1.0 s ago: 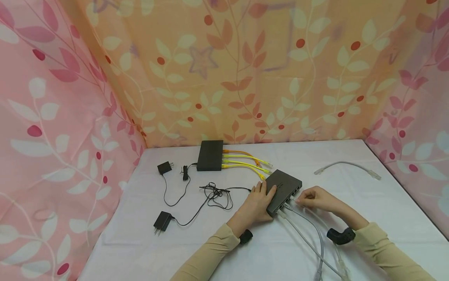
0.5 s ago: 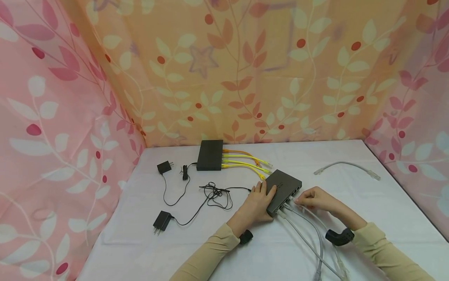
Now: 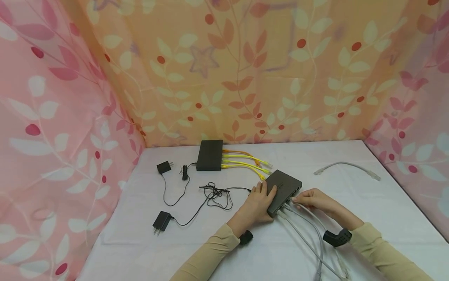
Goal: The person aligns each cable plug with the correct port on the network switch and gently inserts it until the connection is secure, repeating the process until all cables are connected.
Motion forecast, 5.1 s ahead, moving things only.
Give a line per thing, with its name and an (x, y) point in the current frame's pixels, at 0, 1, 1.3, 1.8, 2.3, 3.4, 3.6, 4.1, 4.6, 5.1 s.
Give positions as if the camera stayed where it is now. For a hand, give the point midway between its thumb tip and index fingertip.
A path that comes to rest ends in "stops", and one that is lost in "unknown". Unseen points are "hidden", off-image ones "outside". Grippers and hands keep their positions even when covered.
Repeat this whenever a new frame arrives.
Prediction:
gray ethernet cable: (348, 163) (348, 163) (348, 163) (348, 163) (348, 163) (348, 163) (349, 163) (349, 164) (350, 165) (354, 174)
right hand: (297, 205) (296, 205) (297, 204) (303, 198) (309, 185) (322, 174) (323, 173) (323, 172) (321, 173) (319, 174)

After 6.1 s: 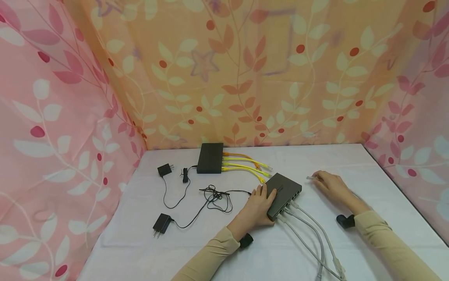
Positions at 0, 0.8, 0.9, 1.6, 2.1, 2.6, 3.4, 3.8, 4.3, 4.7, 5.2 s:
gray ethernet cable: (353, 193) (336, 203) (336, 204) (340, 217) (339, 218) (332, 221) (322, 222) (322, 222) (322, 221) (327, 224) (324, 224)
right hand: (314, 180) (307, 186) (307, 187) (308, 191) (308, 195) (305, 201) (304, 204) (304, 202) (301, 201) stops

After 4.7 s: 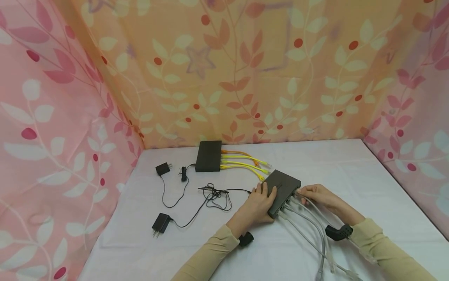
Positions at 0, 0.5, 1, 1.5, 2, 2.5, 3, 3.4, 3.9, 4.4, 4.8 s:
gray network switch: (281, 191) (280, 193) (280, 199) (279, 202) (278, 206) (273, 212) (268, 210) (266, 208) (265, 205) stops
gray ethernet cable: (327, 221) (324, 222) (328, 228) (331, 233) (330, 234) (334, 232) (330, 215) (325, 204) (328, 198) (325, 194) (323, 193)
left hand: (276, 204) (274, 205) (273, 211) (273, 216) (274, 223) (273, 229) (273, 227) (272, 225) (272, 223) (272, 218) (273, 219)
right hand: (300, 197) (300, 198) (302, 204) (301, 211) (300, 213) (294, 211) (288, 205) (284, 201) (282, 198) (280, 194) (280, 193)

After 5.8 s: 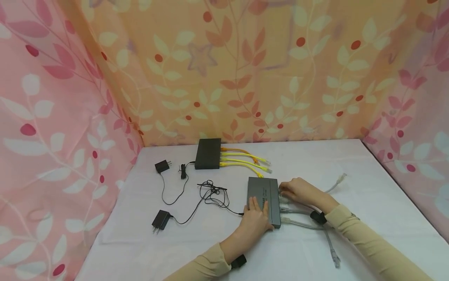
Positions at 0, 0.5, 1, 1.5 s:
gray ethernet cable: (323, 192) (320, 188) (317, 184) hidden

